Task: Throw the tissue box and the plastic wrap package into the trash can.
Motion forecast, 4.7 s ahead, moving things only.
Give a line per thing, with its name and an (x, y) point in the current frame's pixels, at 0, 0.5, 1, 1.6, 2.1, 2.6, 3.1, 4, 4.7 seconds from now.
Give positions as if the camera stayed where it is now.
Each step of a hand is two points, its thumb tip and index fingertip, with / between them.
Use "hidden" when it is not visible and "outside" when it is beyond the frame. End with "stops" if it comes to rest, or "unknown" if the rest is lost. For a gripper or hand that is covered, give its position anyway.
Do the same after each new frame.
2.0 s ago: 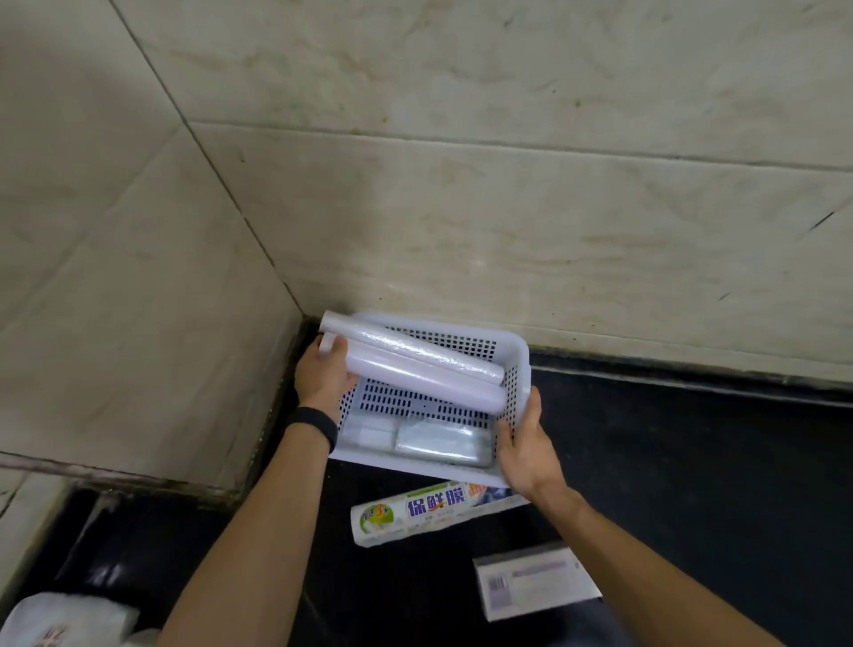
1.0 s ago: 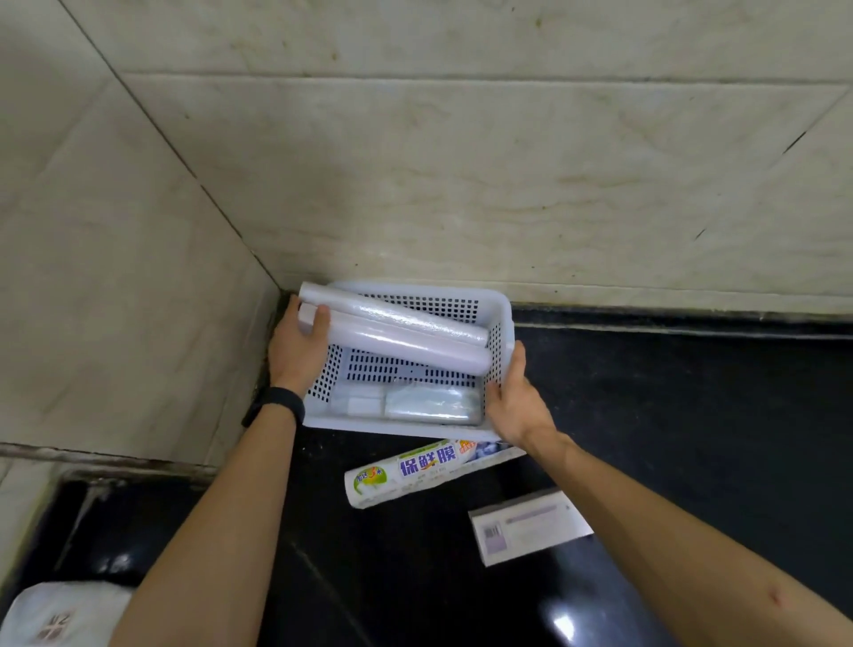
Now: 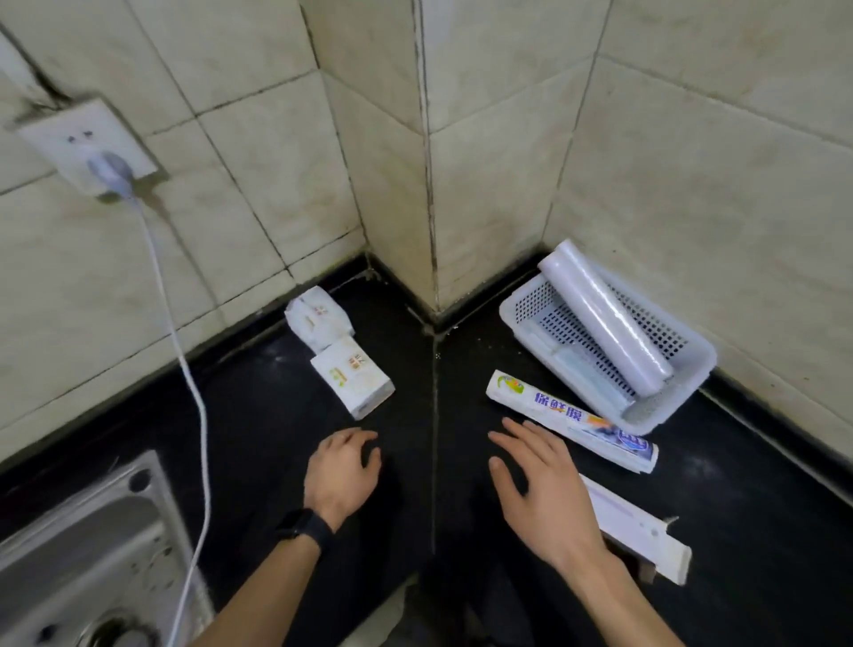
small clear plastic bag roll: (540, 340) (540, 340) (540, 340) (540, 340) (540, 340) (540, 340) (553, 350) (522, 283) (548, 312)
small pale blue plastic bag roll: (593, 379) (593, 379) (593, 379) (593, 379) (593, 379) (593, 379) (586, 377) (580, 349) (549, 351)
rectangular white tissue pack: (352, 376) (352, 376) (347, 368) (359, 283) (365, 288) stops
left hand: (376, 447)/(374, 431) (319, 419)/(305, 392) (324, 407)/(305, 383) (324, 406)/(307, 381) (324, 408)/(308, 381) (494, 374)/(499, 351) (550, 327)/(563, 327) (497, 276)/(508, 268) (531, 298)/(525, 301)
right hand: (493, 463)/(491, 434) (363, 417)/(380, 379) (344, 397)/(371, 368) (352, 309)/(375, 287) (387, 339)/(398, 312) (577, 399)/(580, 384) (619, 378)/(619, 384) (602, 366)/(600, 347) (563, 356)/(571, 338)

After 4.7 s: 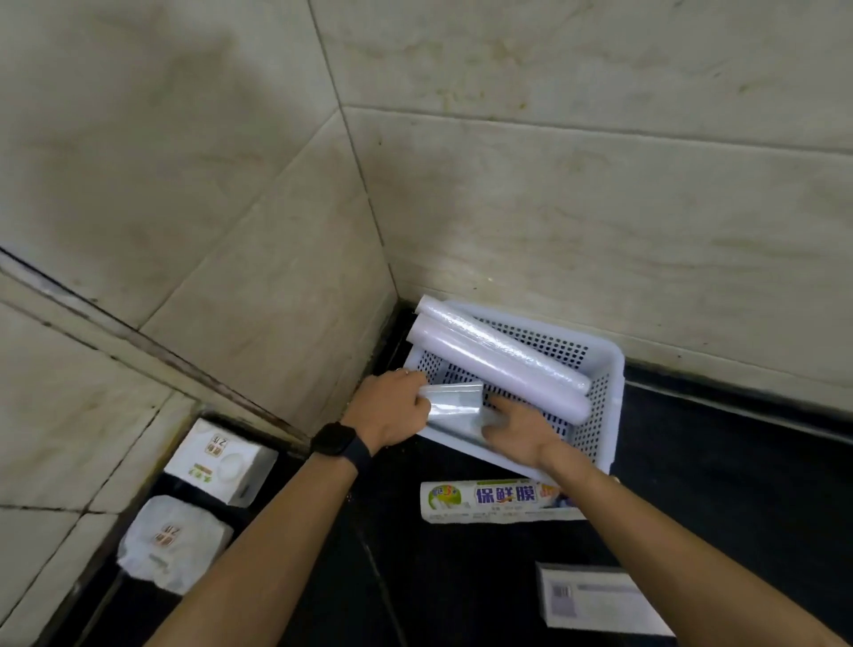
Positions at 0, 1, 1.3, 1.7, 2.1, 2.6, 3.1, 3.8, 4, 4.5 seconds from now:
thick pinkish plastic wrap roll: (497, 370) (497, 370) (497, 370) (481, 362) (481, 362) (486, 333) (504, 339) stops
thin shiny plastic wrap roll: (504, 344) (504, 344) (504, 344) (493, 337) (494, 341) (484, 367) (496, 367) stops
small clear plastic bag roll: (446, 396) (486, 428) (468, 421) stops
left hand: (421, 393)/(416, 397) (465, 424)/(481, 407) (446, 359)/(455, 354) (430, 299)/(427, 296) (422, 311)/(418, 303) (414, 334)/(413, 326) (412, 321)/(413, 296) (374, 508)/(351, 467) (288, 585)/(243, 557) (195, 581)/(162, 561)
right hand: (486, 430)/(485, 397) (584, 455)/(622, 401) (569, 434)/(590, 386) (550, 412)/(543, 371) (560, 413)/(550, 366) (558, 369)/(547, 332) (590, 413)/(608, 350) (496, 480)/(501, 432) (376, 566)/(366, 510) (245, 499)/(244, 442)

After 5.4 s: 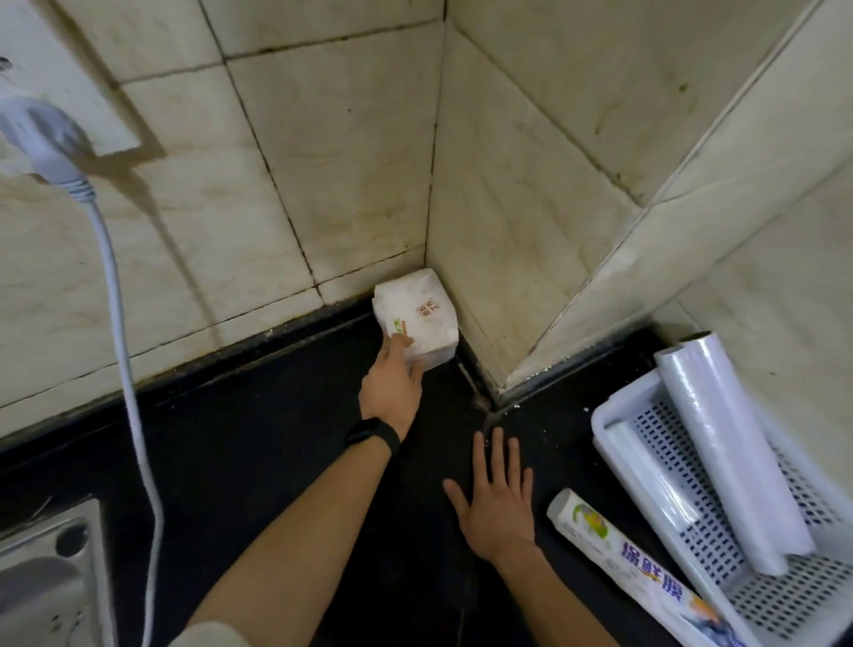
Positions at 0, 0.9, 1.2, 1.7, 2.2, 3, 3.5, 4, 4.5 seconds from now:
printed plastic wrap package: (649, 576) (657, 591) (646, 586) outside hidden hidden hidden hidden hidden
left hand: (420, 360)/(410, 342) (578, 556)/(592, 509) (579, 559)/(616, 523) outside unknown
right hand: (449, 477)/(487, 432) outside outside outside unknown

